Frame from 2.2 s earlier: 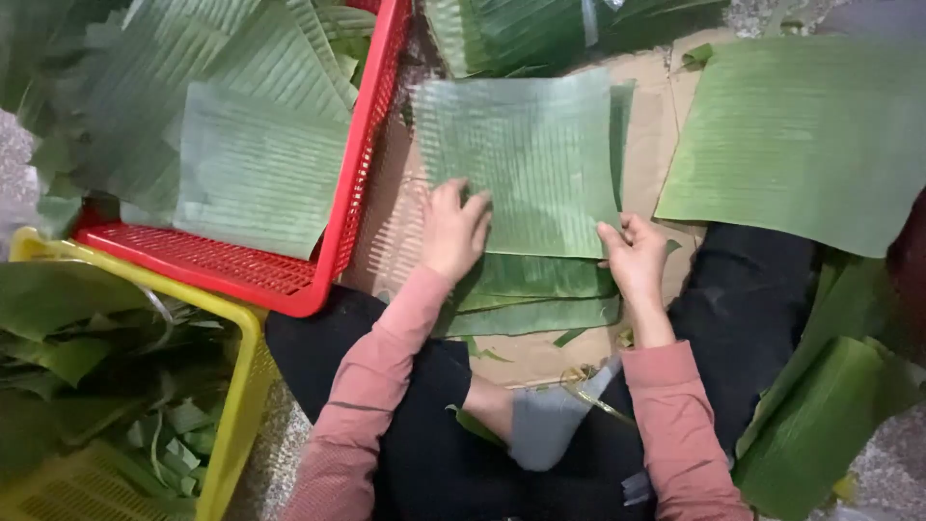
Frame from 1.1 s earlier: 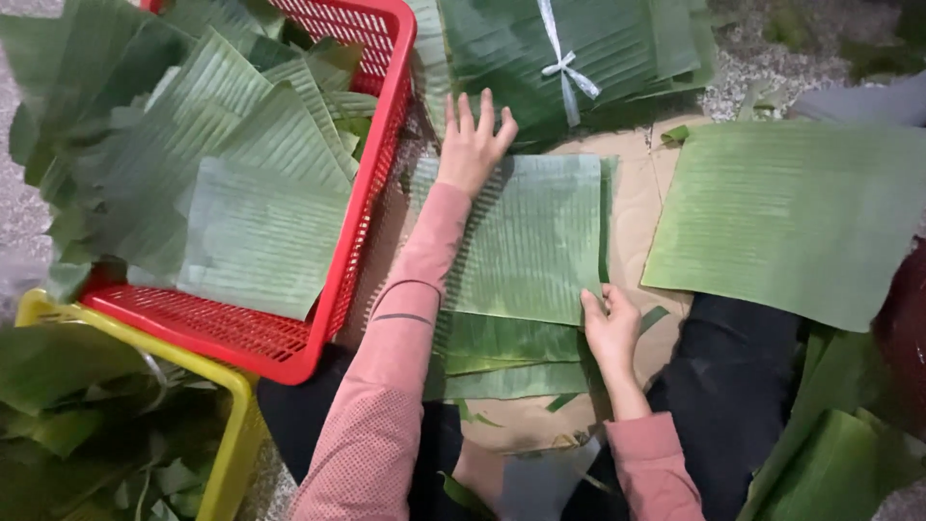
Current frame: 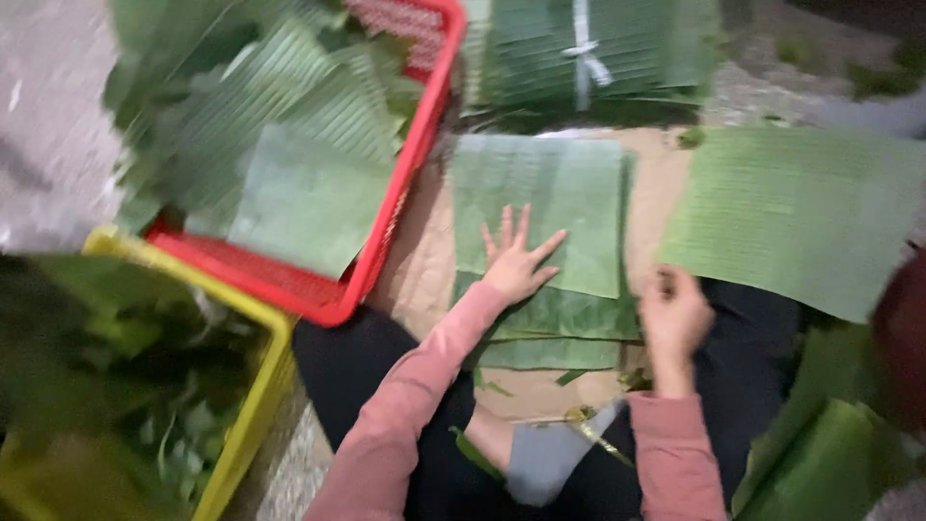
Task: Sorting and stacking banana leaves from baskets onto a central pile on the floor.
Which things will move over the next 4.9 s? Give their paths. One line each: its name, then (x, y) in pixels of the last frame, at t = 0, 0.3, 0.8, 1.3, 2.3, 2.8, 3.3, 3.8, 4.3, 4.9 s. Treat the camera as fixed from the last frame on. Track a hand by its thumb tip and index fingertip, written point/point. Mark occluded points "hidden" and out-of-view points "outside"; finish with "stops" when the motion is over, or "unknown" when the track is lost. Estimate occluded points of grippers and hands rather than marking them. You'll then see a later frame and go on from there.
pale square banana leaf: (538, 213) (555, 193) stops
pale ribbed banana leaf: (307, 200) (307, 200) (345, 205) (359, 198) (549, 286) (548, 288) (553, 296) (559, 293) (581, 342) (581, 342)
small green banana leaf: (340, 113) (340, 113) (340, 113) (340, 113) (340, 113) (340, 113) (340, 113) (340, 113) (336, 162) (458, 338)
left hand: (557, 270)/(563, 235) (419, 167)/(429, 154) (275, 203)/(274, 190) (269, 232)/(249, 240) (480, 266)/(465, 252) (478, 258)/(467, 256) (477, 264)/(472, 272) (483, 257)/(462, 257) (317, 200)/(303, 216) (455, 371)/(437, 323)
right hand: (657, 277)/(662, 275) (664, 276)/(667, 274) (651, 277)/(650, 274) (618, 286)/(616, 275) (603, 297)/(620, 306) (625, 284)/(627, 288) (623, 289)/(634, 298) (622, 284)/(648, 294) (653, 279)/(660, 284) (561, 331)/(548, 302)

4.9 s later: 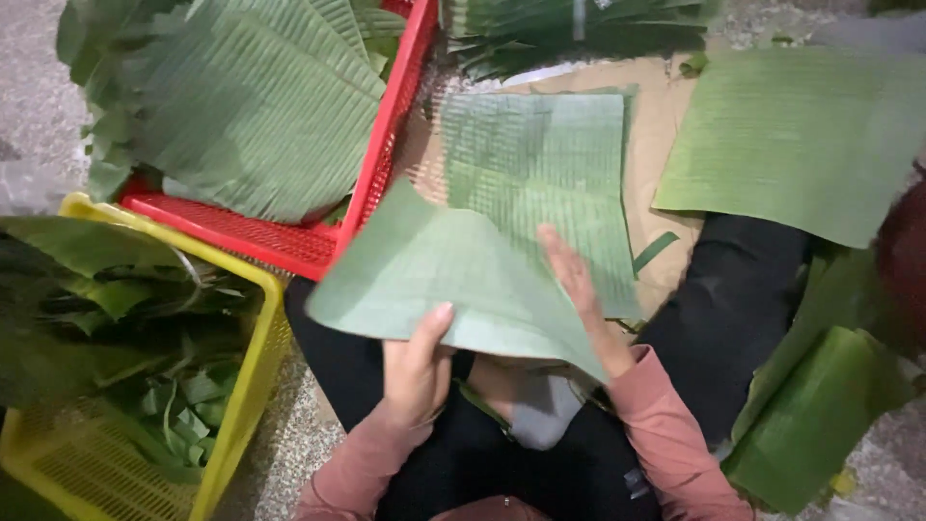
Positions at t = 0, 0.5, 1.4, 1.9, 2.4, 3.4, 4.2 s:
small green banana leaf: (449, 282) (554, 205) (563, 186) (568, 188) (568, 188) (568, 188) hidden
curled bright green banana leaf: (813, 415) (813, 415) outside outside (833, 339) (599, 399) (556, 206)
left hand: (447, 312)/(426, 264) (464, 217)/(462, 218) (535, 266)/(539, 240) (535, 262)/(540, 232) (536, 264)/(539, 234) (579, 337)/(589, 323) (470, 185)/(447, 157)
right hand: (556, 267)/(541, 239) (606, 227)/(607, 236) (792, 385)/(848, 384) outside (782, 434)/(827, 450) (618, 350)/(708, 305) (645, 211)/(660, 199)

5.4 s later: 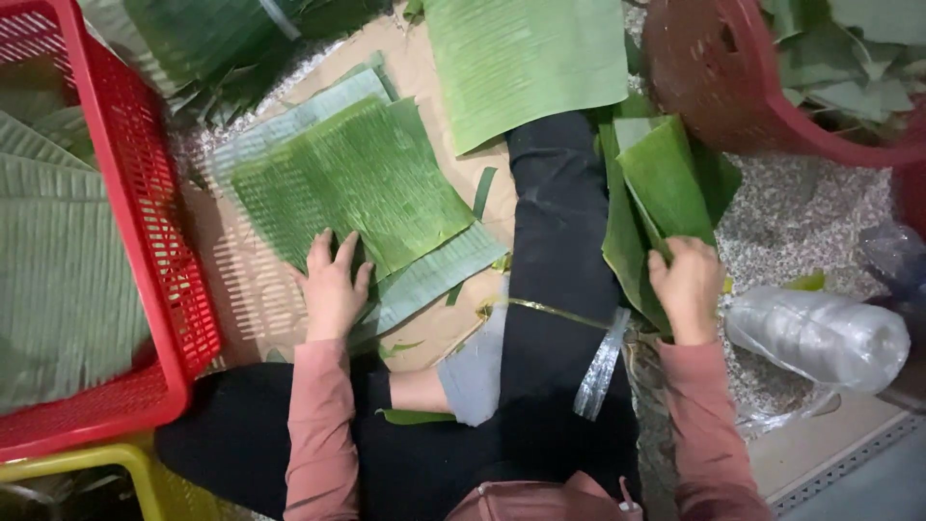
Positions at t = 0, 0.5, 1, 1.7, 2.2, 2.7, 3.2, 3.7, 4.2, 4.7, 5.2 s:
curled bright green banana leaf: (666, 185) (509, 266) (345, 194) (354, 191) (357, 192) (357, 192) (357, 192) (357, 192) (357, 192) hidden hidden
dark green square banana leaf: hidden (650, 205) (650, 205) (650, 205) (664, 185) (652, 184) (643, 172) (404, 287) (480, 301) (377, 218) (365, 210)
left hand: (370, 269)/(356, 239) (391, 275)/(427, 247) (308, 257)/(293, 259) (378, 270)/(369, 248) (381, 264)/(370, 245) (384, 271)/(371, 251) (391, 272)/(375, 251) (343, 262)/(388, 238) (395, 291)/(404, 279) (288, 258)/(274, 250) (314, 283)/(287, 277)
right hand: (652, 255)/(665, 245) (531, 342)/(541, 333) (451, 206)/(454, 196) (540, 241)/(574, 200) (633, 249)/(635, 243) (620, 255)/(627, 225) (653, 215)/(652, 218) (579, 369)/(564, 367) (532, 207)/(520, 203) (456, 220)/(455, 201) (443, 206)/(442, 199)

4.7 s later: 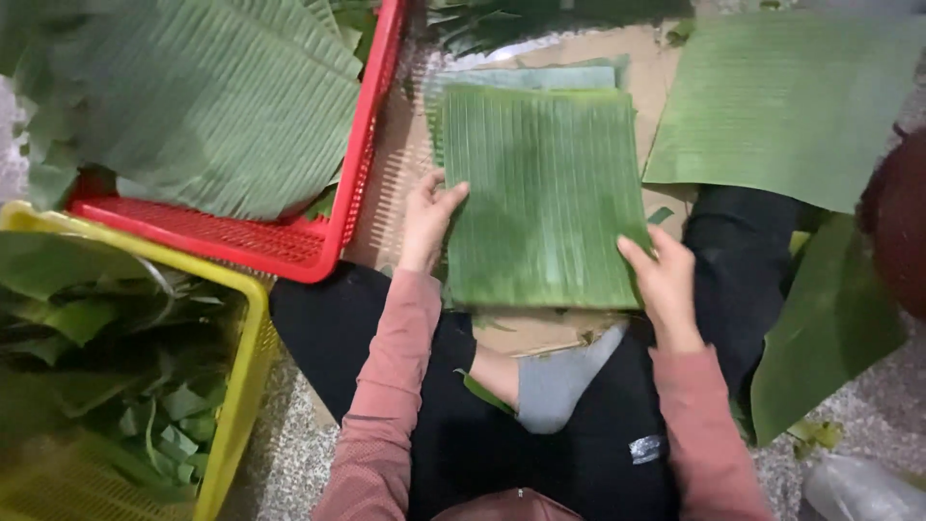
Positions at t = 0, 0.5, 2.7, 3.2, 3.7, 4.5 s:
broad ribbed banana leaf: (224, 104) (224, 104) (223, 15) (319, 163) (374, 185) (374, 185)
grey-green rectangular banana leaf: hidden hidden (203, 5) (203, 5) (245, 43) (487, 25)
left hand: (459, 191)/(447, 176) (459, 223)/(439, 204) (228, 124)/(215, 110) (329, 270)/(334, 257) (257, 120)/(204, 128) (382, 210)/(363, 189)
right hand: (623, 243)/(633, 225) (612, 223)/(616, 216) unknown

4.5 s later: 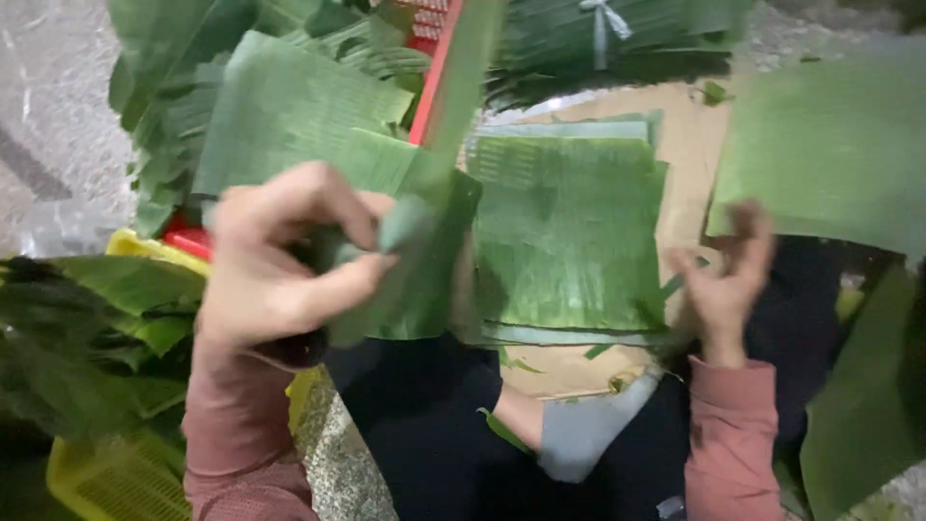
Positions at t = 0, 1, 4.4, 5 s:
grey-green rectangular banana leaf: (441, 130) (556, 186) (564, 171) (564, 171)
pale ribbed banana leaf: hidden hidden (301, 124) (110, 117)
left hand: (379, 265)/(361, 248) (538, 247)/(537, 232) (245, 174)/(219, 165) (21, 118)/(41, 116)
right hand: (674, 253)/(748, 203) (631, 232)/(663, 212) unknown

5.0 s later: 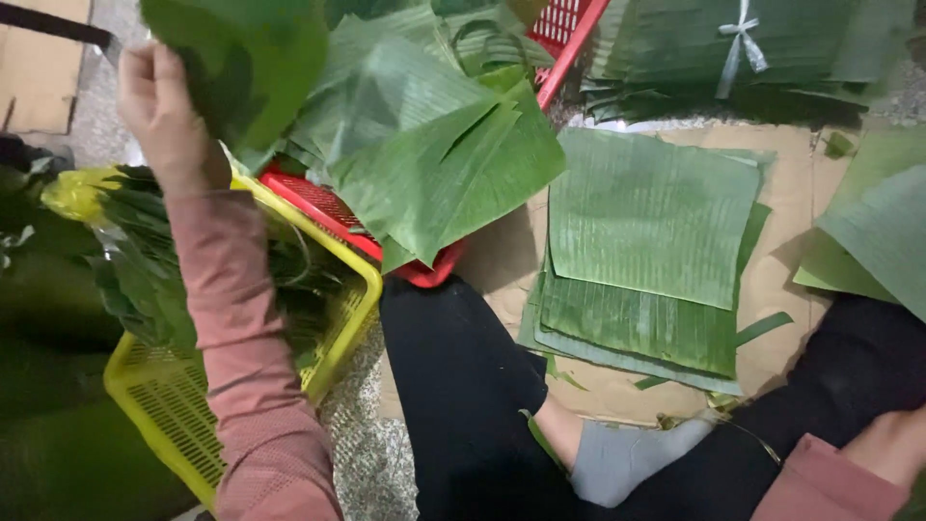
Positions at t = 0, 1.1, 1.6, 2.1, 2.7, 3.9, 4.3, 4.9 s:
broad ribbed banana leaf: (506, 166) (506, 166) (506, 166) (506, 166) (506, 166) (681, 289) (670, 270) (891, 250)
split green banana leaf: (412, 181) (412, 181) (412, 181) (412, 181) (423, 153) (414, 185) stops
pale ribbed banana leaf: (239, 65) (633, 295) (634, 295) (639, 301) stops
left hand: (168, 53)/(182, 54) (566, 271)/(556, 262) (559, 254)/(548, 246) (506, 270)/(511, 238) (379, 139)/(380, 114) (541, 286)/(572, 251) (578, 304)/(604, 282) (446, 186)/(442, 147)
right hand: (901, 313)/outside (690, 345)/(700, 341) (737, 309)/(741, 309) (755, 319)/(758, 314) (761, 322)/(763, 317) (718, 334)/(726, 323) (722, 315)/(727, 305) (916, 354)/(922, 357)

